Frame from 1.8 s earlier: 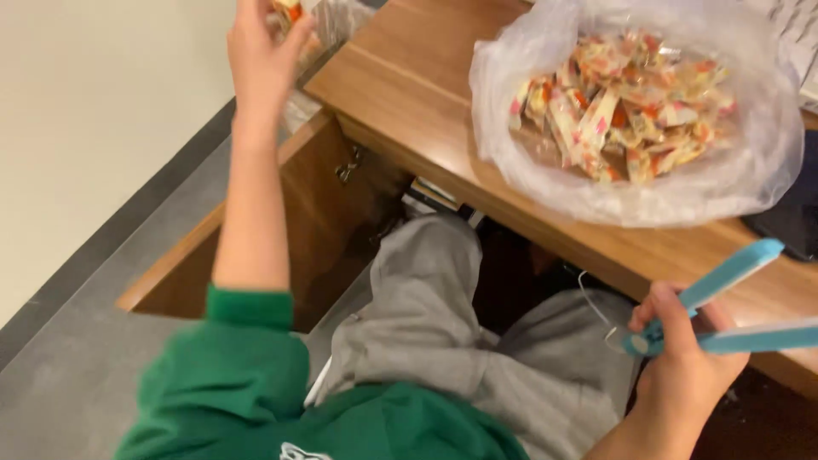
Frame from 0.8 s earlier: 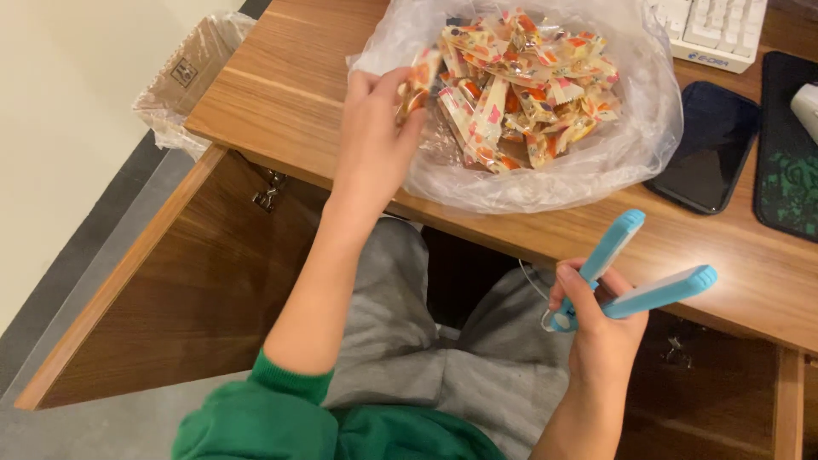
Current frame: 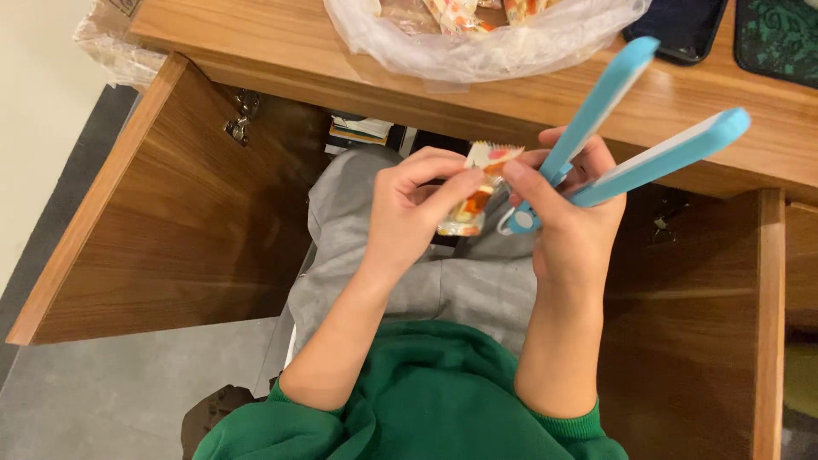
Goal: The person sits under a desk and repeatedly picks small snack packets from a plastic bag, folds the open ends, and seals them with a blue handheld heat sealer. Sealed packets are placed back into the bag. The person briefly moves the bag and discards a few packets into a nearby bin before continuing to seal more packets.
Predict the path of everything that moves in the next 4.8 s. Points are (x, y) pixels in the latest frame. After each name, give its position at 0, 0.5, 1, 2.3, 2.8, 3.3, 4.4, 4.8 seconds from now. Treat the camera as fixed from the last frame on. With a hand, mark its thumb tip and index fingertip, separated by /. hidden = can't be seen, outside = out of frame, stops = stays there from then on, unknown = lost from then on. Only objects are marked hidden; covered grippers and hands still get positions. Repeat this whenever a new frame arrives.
blue handheld heat sealer: (603, 156) (561, 159) (506, 186) (498, 182) (475, 195) (473, 194) (570, 168) (569, 166)
orange-patterned snack packet: (477, 189) (461, 196) (459, 220) (453, 220) (444, 223) (441, 221) (505, 176) (505, 175)
left hand: (480, 177)/(482, 179) (466, 176)/(464, 181) (467, 195)/(471, 202) (463, 191)/(468, 198) (467, 180)/(443, 217) (467, 177)/(439, 213) (474, 198)/(465, 158) (470, 188)/(462, 165)
right hand: (506, 166)/(543, 143) (579, 158)/(518, 151) (547, 160)/(507, 220) (538, 174)/(498, 208) (515, 180)/(485, 209) (503, 202)/(481, 221) (529, 170)/(545, 219) (532, 173)/(545, 220)

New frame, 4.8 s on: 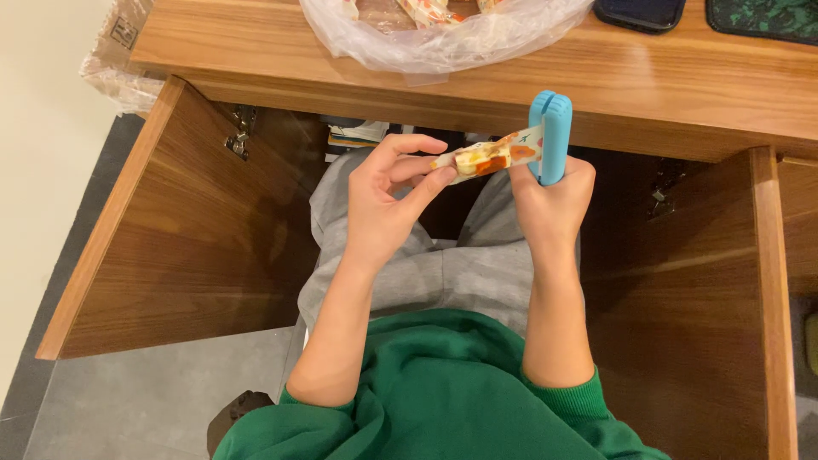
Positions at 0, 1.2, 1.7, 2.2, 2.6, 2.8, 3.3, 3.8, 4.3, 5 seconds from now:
blue handheld heat sealer: (551, 143) (548, 144) (547, 140) (601, 135) (595, 135) (615, 138) (607, 152) (602, 156) (581, 148) (570, 148)
orange-patterned snack packet: (488, 157) (489, 158) (483, 153) (464, 143) (466, 161) (373, 119) hidden hidden hidden hidden
orange-patterned snack packet: hidden hidden hidden hidden hidden hidden outside (388, 16) (436, 50) (474, 198)
left hand: (451, 169)/(442, 148) (455, 175)/(446, 153) (446, 167)/(433, 140) (424, 162)/(411, 135) (429, 170)/(421, 144) (330, 135)/(311, 118) (108, 69)/(78, 38) outside (428, 80)/(420, 23) (474, 189)/(472, 180)
right hand: (516, 154)/(533, 197) (513, 150)/(528, 200) (499, 151)/(514, 195) (530, 142)/(538, 125) (506, 150)/(537, 126) (531, 144)/(560, 122) (549, 147)/(574, 133) (544, 157)/(558, 143) (518, 156)/(533, 133) (480, 178)/(513, 134)

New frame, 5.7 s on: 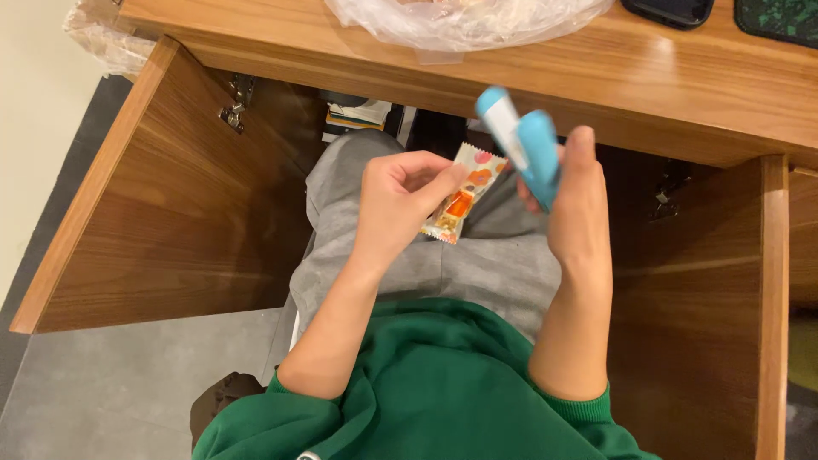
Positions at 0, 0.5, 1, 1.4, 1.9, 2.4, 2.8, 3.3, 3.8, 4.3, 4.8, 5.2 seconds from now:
blue handheld heat sealer: (528, 153) (502, 174) (500, 172) (493, 169) (474, 181) (478, 177) (471, 181) (472, 181) (463, 188) (463, 188) (553, 153) (549, 154)
orange-patterned snack packet: (463, 194) (462, 217) (460, 215) (453, 213) (441, 224) (443, 221) (440, 224) (443, 215) (447, 206) (436, 215) (496, 180) (495, 183)
left hand: (466, 172)/(467, 174) (470, 189)/(473, 192) (468, 188)/(472, 192) (472, 177)/(465, 169) (472, 177)/(449, 208) (476, 176)/(456, 207) (477, 172)/(448, 213) (474, 176)/(469, 145) (470, 180)/(461, 122) (468, 189)/(455, 138) (481, 207)/(482, 174) (478, 209)/(481, 167)
right hand: (580, 131)/(506, 165) (548, 145)/(511, 212) (547, 148)/(511, 213) (537, 143)/(502, 207) (514, 152)/(488, 209) (520, 149)/(491, 197) (513, 152)/(483, 205) (516, 152)/(487, 203) (500, 159)/(475, 210) (501, 158)/(481, 200) (604, 140)/(541, 160) (605, 141)/(544, 160)

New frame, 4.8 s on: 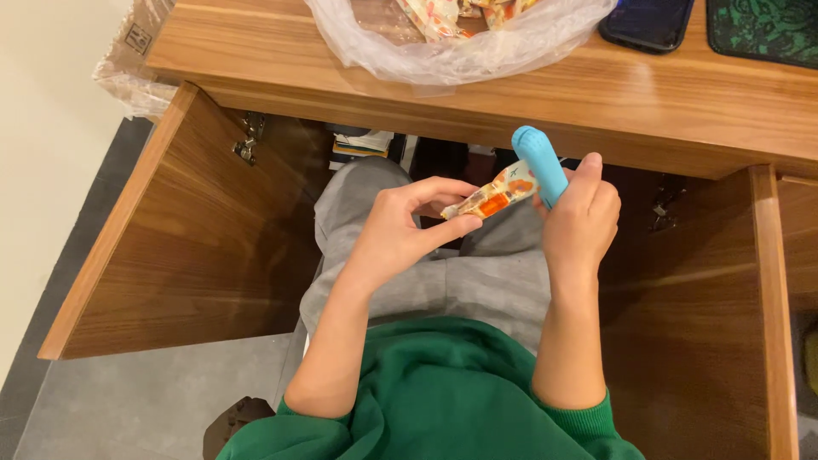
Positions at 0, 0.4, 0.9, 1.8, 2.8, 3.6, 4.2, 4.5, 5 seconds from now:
blue handheld heat sealer: (544, 171) (541, 172) (571, 162) (600, 170) (616, 173) (588, 173) (578, 170) (585, 168) (571, 169)
orange-patterned snack packet: (492, 198) (491, 201) (475, 191) (65, 23) hidden hidden hidden hidden hidden
orange-patterned snack packet: hidden hidden hidden hidden hidden (482, 207) (479, 196) (478, 197) (468, 198)
left hand: (478, 223)/(477, 193) (475, 226)/(476, 187) (463, 215)/(468, 180) (101, 7)/(90, 9) outside/(438, 6) (518, 169)/(493, 132) (489, 189)/(478, 175) (481, 178)/(472, 173) (473, 174)/(438, 152)
right hand: (590, 157)/(535, 178) (591, 158)/(537, 177) (537, 174)/(523, 139) (547, 164)/(567, 144) (562, 168)/(571, 151) (503, 190)/(533, 147) (499, 176)/(533, 149) (501, 180)/(536, 155) (502, 179)/(525, 159)

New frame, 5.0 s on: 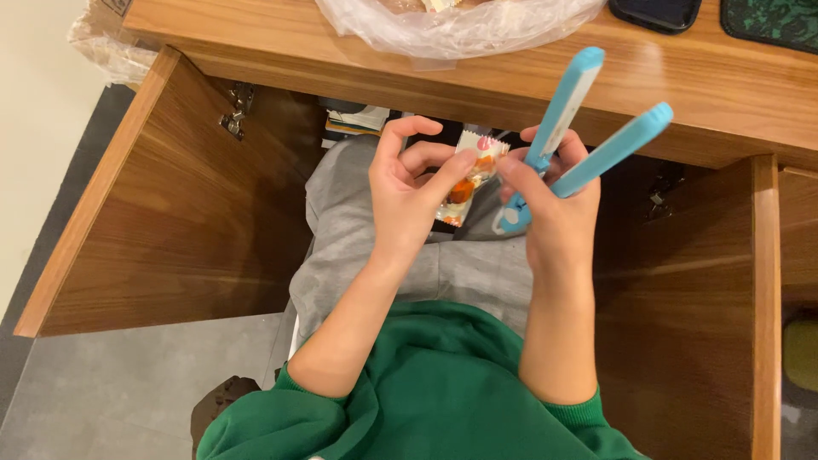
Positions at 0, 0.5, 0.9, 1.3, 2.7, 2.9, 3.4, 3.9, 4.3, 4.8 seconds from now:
blue handheld heat sealer: (575, 151) (508, 172) (506, 176) (502, 172) (483, 176) (489, 171) (578, 150) (563, 150) (538, 153) (523, 155)
orange-patterned snack packet: (467, 179) (467, 204) (465, 206) (462, 205) (445, 209) (445, 208) (512, 165) (503, 177) (483, 180) (466, 178)
left hand: (473, 154)/(437, 129) (486, 179)/(456, 142) (484, 183)/(454, 143) (484, 181)/(453, 141) (472, 166)/(471, 172) (477, 176)/(475, 162) (477, 188)/(482, 168) (488, 209)/(484, 180) (489, 208)/(485, 170) (485, 195)/(486, 162)
right hand: (503, 160)/(527, 139) (557, 140)/(502, 205) (551, 143)/(506, 210) (549, 144)/(506, 211) (481, 199)/(494, 206) (481, 192)/(495, 204) (539, 159)/(550, 206) (530, 162)/(543, 202) (508, 167)/(526, 207) (504, 175)/(516, 205)

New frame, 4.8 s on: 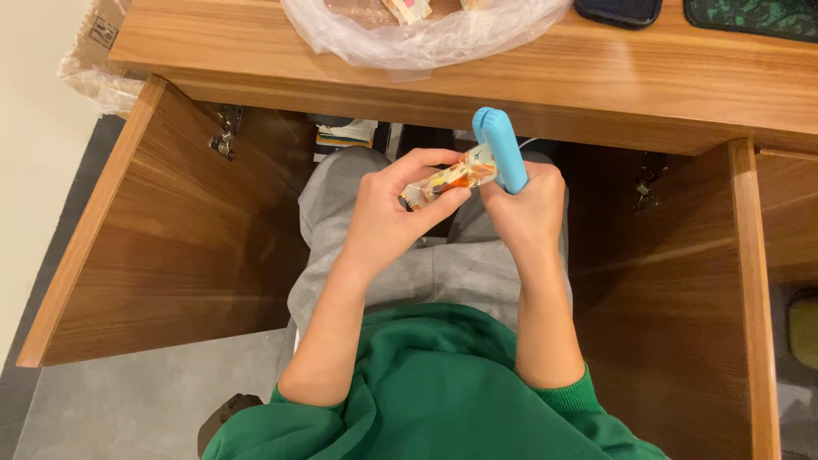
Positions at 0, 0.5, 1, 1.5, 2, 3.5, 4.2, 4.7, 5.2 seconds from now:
blue handheld heat sealer: (504, 155) (530, 140) (542, 142) (537, 140) (543, 141) (557, 150) (541, 146) (489, 172) (489, 174)
orange-patterned snack packet: (449, 180) (424, 174) (145, 51) hidden hidden hidden hidden hidden hidden
orange-patterned snack packet: hidden hidden hidden hidden hidden (456, 176) (440, 177) (449, 207) (451, 209)
left hand: (465, 196)/(464, 163) (440, 183)/(427, 124) (166, 54)/(117, 21) outside outside (461, 162)/(455, 155) (443, 155)/(439, 153) (466, 178)/(463, 178) (468, 180)/(464, 181)
right hand: (487, 175)/(501, 203) (489, 163)/(490, 155) (501, 160)/(499, 153) (500, 156)/(498, 153) (505, 160)/(503, 154) (480, 163)/(507, 131) (491, 164)/(499, 148) (476, 202)/(496, 209) (496, 204)/(497, 214)

